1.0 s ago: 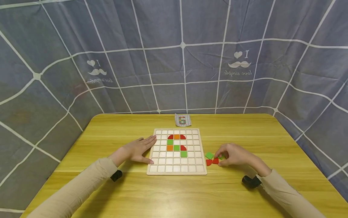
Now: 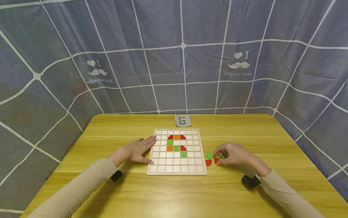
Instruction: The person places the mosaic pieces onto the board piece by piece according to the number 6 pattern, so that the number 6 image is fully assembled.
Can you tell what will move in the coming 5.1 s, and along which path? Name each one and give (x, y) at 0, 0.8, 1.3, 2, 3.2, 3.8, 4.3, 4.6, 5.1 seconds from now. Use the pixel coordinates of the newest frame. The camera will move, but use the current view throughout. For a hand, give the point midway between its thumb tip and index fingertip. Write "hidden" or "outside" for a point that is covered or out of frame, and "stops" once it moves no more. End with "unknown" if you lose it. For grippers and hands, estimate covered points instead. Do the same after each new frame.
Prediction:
red quarter-circle mosaic piece: (216, 160) (217, 161) (218, 160) (218, 158) (215, 159) (212, 157) (203, 157) (199, 158) (192, 159)
right hand: (214, 162) (217, 161) (216, 161) (215, 159) (213, 161) (210, 159) (201, 158) (196, 160) (189, 161)

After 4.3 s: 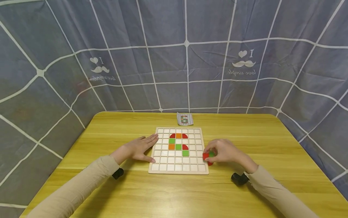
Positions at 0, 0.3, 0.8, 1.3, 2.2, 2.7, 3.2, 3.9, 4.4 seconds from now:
red quarter-circle mosaic piece: (206, 156) (201, 158) (194, 158) (188, 159) stops
right hand: (203, 158) (198, 159) (191, 160) (185, 161) (183, 161) (183, 160) (183, 160) (195, 154) (209, 151)

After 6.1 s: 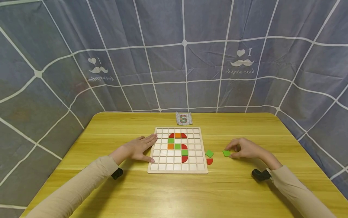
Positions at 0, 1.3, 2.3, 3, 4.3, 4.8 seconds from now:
green square mosaic piece: (227, 153) (218, 148) (201, 150) (188, 152) (178, 159) (177, 159)
right hand: (226, 154) (218, 149) (200, 152) (187, 154) (176, 161) (176, 160)

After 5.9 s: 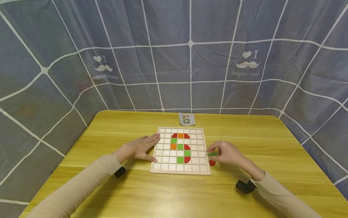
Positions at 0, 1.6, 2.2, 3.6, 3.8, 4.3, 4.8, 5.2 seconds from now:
red quarter-circle mosaic piece: (212, 163) (214, 162) (215, 164) (206, 157) (202, 156) (194, 156) (187, 156) (180, 157)
right hand: (207, 156) (211, 163) (215, 165) (206, 159) (203, 159) (194, 159) (187, 159) (180, 161)

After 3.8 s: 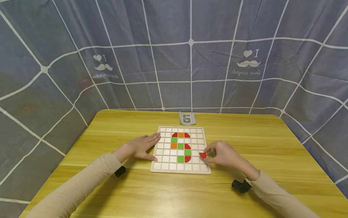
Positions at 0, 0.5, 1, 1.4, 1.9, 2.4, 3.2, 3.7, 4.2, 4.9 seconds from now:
red quarter-circle mosaic piece: (203, 156) (195, 155) (188, 156) (181, 157) (174, 158) stops
right hand: (203, 159) (195, 158) (188, 158) (181, 160) (174, 160) (173, 160) (173, 160) (172, 158) (185, 149) (207, 149)

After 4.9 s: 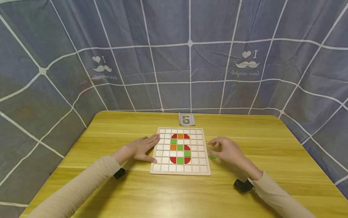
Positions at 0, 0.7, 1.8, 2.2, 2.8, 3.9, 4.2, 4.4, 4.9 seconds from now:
green square mosaic piece: (213, 156) (213, 155) (213, 154) (211, 152) (200, 150) (178, 153) (174, 153) stops
right hand: (207, 150) (213, 156) (213, 156) (211, 153) (200, 152) (177, 154) (174, 154) stops

